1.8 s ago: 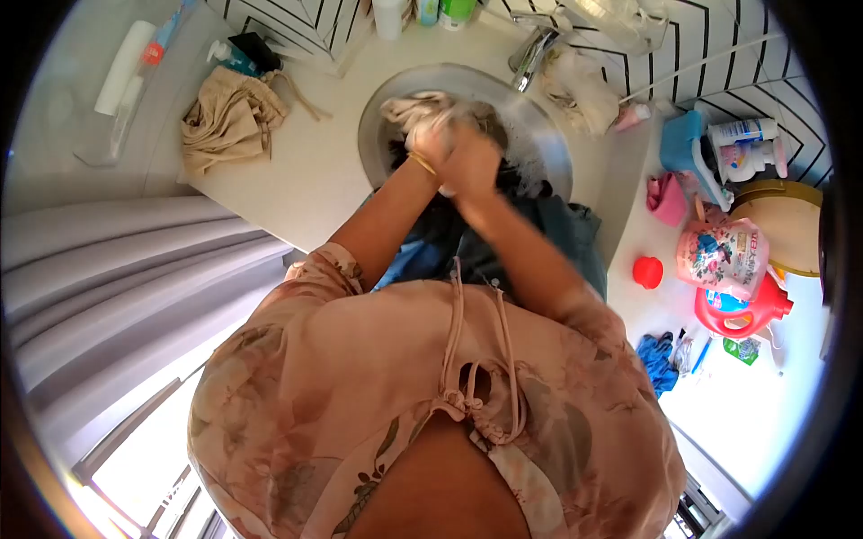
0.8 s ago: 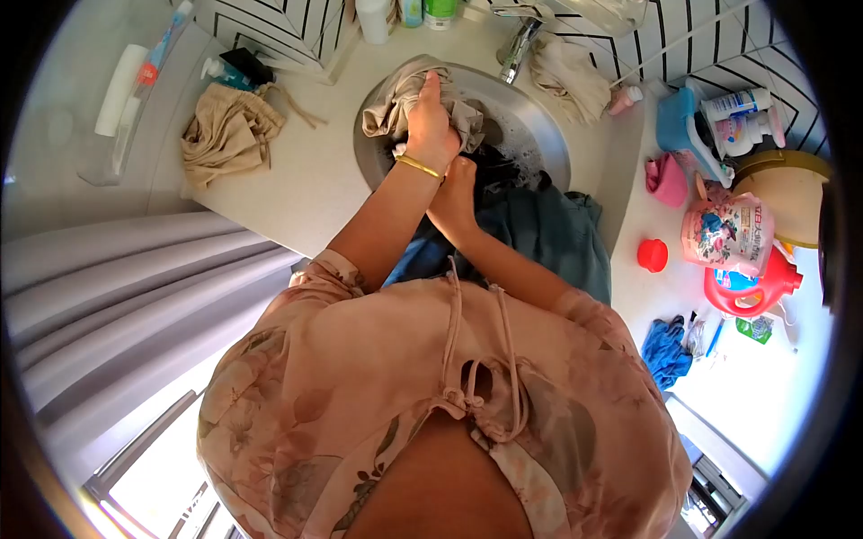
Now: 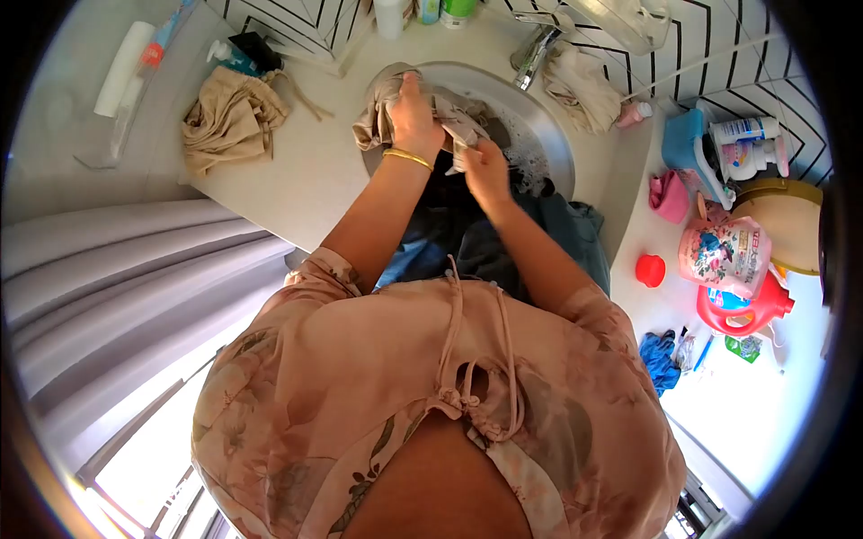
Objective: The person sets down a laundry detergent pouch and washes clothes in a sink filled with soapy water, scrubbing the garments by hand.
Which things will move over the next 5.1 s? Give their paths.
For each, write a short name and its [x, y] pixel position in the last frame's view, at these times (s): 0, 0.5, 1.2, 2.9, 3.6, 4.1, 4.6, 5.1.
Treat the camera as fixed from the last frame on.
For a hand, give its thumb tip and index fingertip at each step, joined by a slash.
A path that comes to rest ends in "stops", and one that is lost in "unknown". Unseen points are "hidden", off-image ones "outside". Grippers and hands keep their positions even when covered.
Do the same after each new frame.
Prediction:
wet grey-beige garment: [421, 113] [455, 131] [460, 125] [413, 138] [450, 127] [419, 127] [430, 137] [433, 128]
left hand: [409, 75]/[425, 78] [436, 94]/[457, 95] [446, 107]/[474, 106] [470, 136]/[471, 137] [440, 97]/[459, 95] [430, 96]/[446, 97] [485, 121]/[494, 125] [471, 110]/[478, 124]
right hand: [463, 154]/[466, 153] [511, 129]/[482, 136] [494, 130]/[454, 133] [442, 136]/[460, 130] [512, 104]/[487, 104] [444, 145]/[442, 146] [501, 111]/[499, 117] [494, 134]/[506, 131]

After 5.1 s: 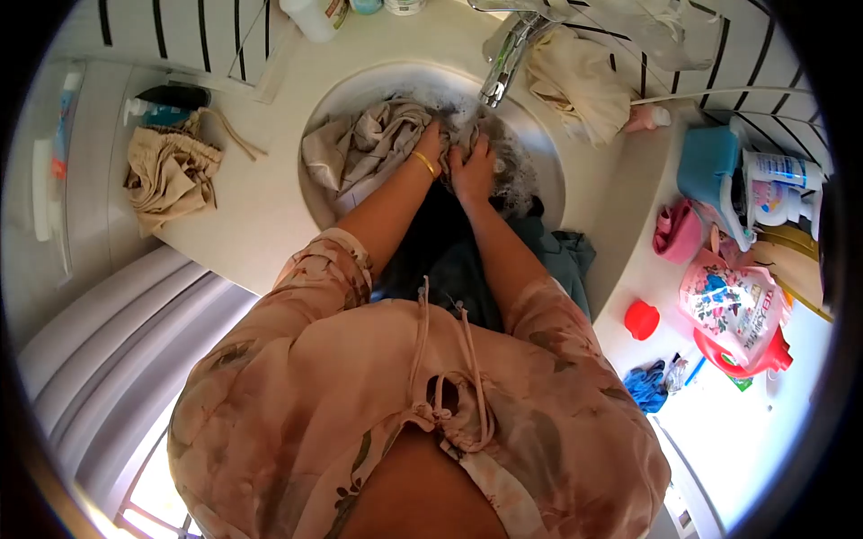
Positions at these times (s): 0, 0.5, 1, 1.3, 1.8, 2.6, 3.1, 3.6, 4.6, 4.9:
wet grey-beige garment: [391, 141] [379, 144] [380, 152] [388, 145] [375, 149] [422, 141] [398, 140] [378, 143] [381, 143] [372, 147]
left hand: [436, 115]/[448, 127] [428, 115]/[451, 118] [457, 150]/[456, 145] [431, 121]/[445, 126] [426, 122]/[445, 123] [409, 104]/[450, 103] [430, 123]/[457, 126] [428, 128]/[453, 126] [436, 128]/[463, 135] [428, 129]/[447, 131]
right hand: [465, 146]/[481, 138] [416, 151]/[429, 149] [449, 124]/[455, 125] [463, 137]/[476, 133] [450, 123]/[451, 120] [499, 137]/[463, 129] [487, 146]/[502, 129] [442, 146]/[447, 137] [463, 143]/[470, 138] [418, 151]/[429, 138]

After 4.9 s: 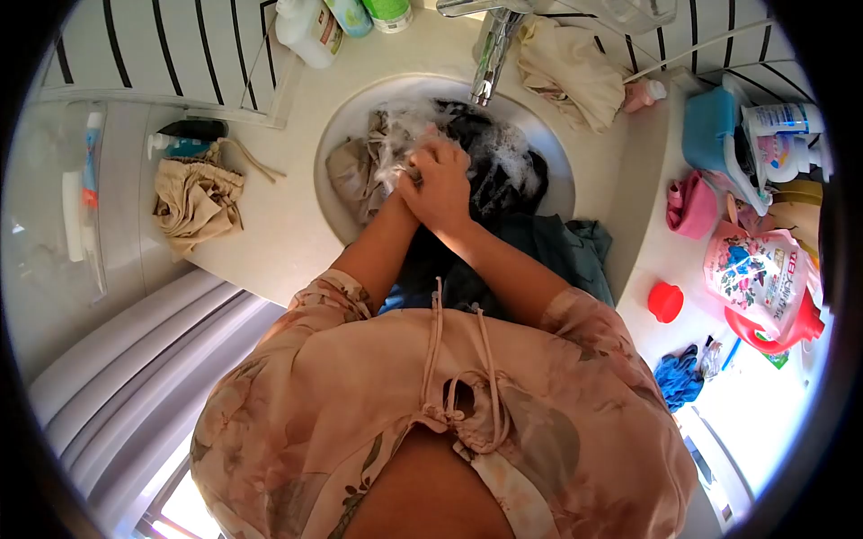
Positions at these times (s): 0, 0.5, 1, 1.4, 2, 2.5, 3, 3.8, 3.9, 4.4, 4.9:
wet grey-beige garment: [380, 159] [389, 157] [395, 154] [391, 157] [406, 154] [380, 162] [382, 163] [384, 158] [393, 157] [406, 158] [380, 164]
left hand: [432, 137]/[452, 136] [449, 138]/[462, 139] [430, 130]/[459, 131] [440, 151]/[454, 144] [449, 134]/[470, 133] [432, 136]/[449, 137] [434, 143]/[451, 137] [430, 132]/[449, 137] [426, 137]/[441, 139] [451, 135]/[466, 135] [418, 130]/[439, 128]
right hand: [421, 157]/[431, 144] [449, 136]/[458, 137] [469, 137]/[476, 137] [442, 127]/[452, 129] [488, 134]/[496, 134] [413, 155]/[423, 143] [431, 136]/[437, 135] [417, 156]/[427, 143] [442, 125]/[451, 121] [482, 117]/[488, 116] [429, 152]/[435, 152]

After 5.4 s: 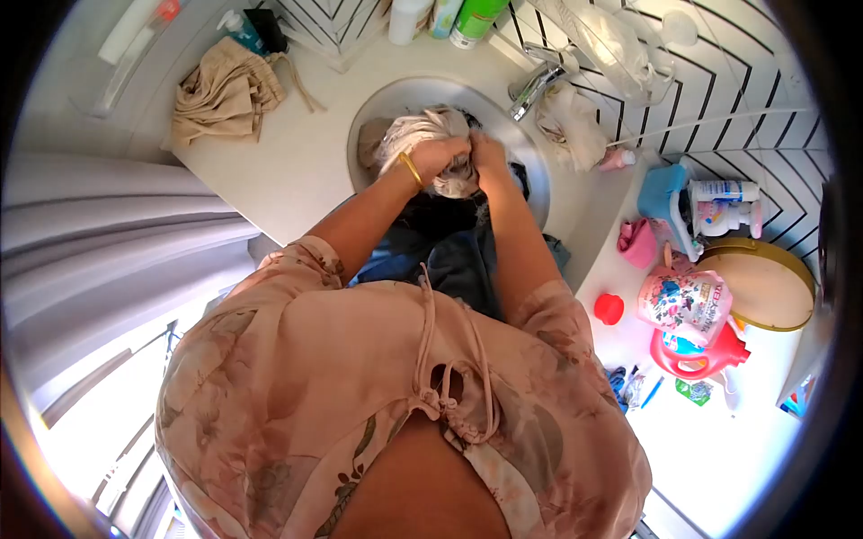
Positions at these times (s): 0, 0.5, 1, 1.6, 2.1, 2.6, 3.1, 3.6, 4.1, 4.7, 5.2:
wet grey-beige garment: [422, 144] [429, 183] [433, 164] [373, 203] [362, 209] [362, 208] [354, 203] [383, 202] [383, 198] [385, 192] [385, 191]
left hand: [461, 144]/[466, 148] [467, 212]/[453, 203] [332, 99]/[356, 99] [298, 159]/[293, 146] [452, 232]/[453, 216] [416, 179]/[428, 186] [421, 208]/[418, 216] [401, 190]/[446, 216] [401, 185]/[436, 192] [424, 171]/[460, 177] unknown
right hand: [471, 134]/[466, 142] [485, 153]/[476, 152] [626, 202]/[608, 180] [528, 233]/[514, 230] [508, 236]/[490, 235] [490, 217]/[493, 211] [494, 195]/[485, 200] [538, 207]/[529, 217] [534, 221]/[519, 206] [578, 270]/[571, 267] [612, 297]/[602, 311]

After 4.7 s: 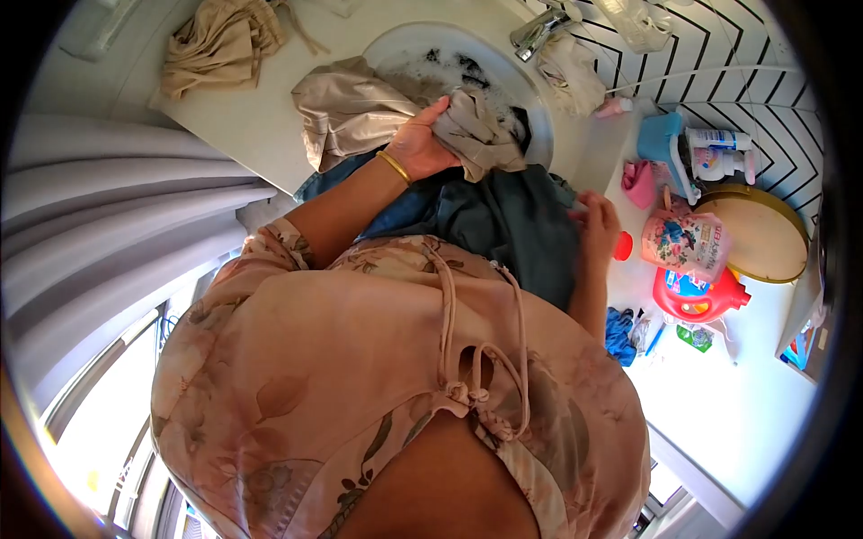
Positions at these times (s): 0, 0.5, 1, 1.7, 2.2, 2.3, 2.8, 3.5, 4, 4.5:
wet grey-beige garment: [405, 119] [405, 117] [406, 116] [398, 110] [376, 108] [375, 105] [366, 105] [381, 106] [421, 92] [440, 102]
right hand: [596, 197]/[587, 196] [624, 230]/[613, 246] [547, 144]/[519, 150] [500, 104]/[474, 104] [455, 84]/[463, 94] [455, 76]/[461, 86] [443, 81]/[452, 84] [454, 64]/[463, 71] [483, 60]/[476, 48] [509, 67]/[489, 72]

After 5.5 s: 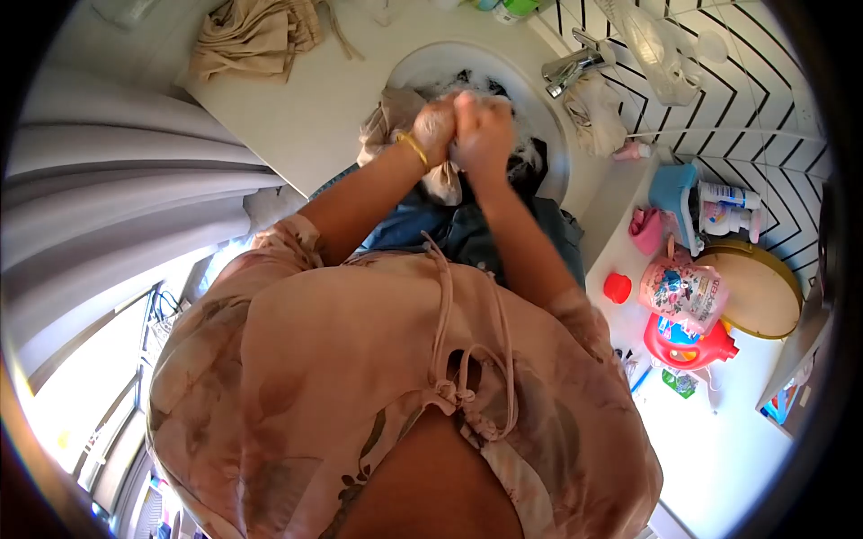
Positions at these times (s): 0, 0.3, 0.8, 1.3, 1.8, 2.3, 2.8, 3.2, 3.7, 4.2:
wet grey-beige garment: [411, 137] [418, 136] [426, 137] [409, 128] [447, 141] [457, 138] [429, 138] [443, 134] [431, 145] [442, 166]
left hand: [471, 115]/[475, 112] [475, 100]/[488, 110] [468, 104]/[486, 113] [470, 106]/[484, 111] [476, 96]/[495, 115] [479, 91]/[489, 114] [480, 101]/[493, 120] [487, 106]/[495, 123] [471, 119]/[486, 129] [481, 133]/[476, 124]
right hand: [463, 98]/[468, 113] [467, 95]/[477, 105] [471, 91]/[470, 107] [457, 109]/[464, 113] [491, 85]/[498, 84] [506, 111]/[500, 114] [482, 112]/[486, 120] [512, 105]/[505, 117] [501, 124]/[496, 135] [501, 124]/[508, 121]

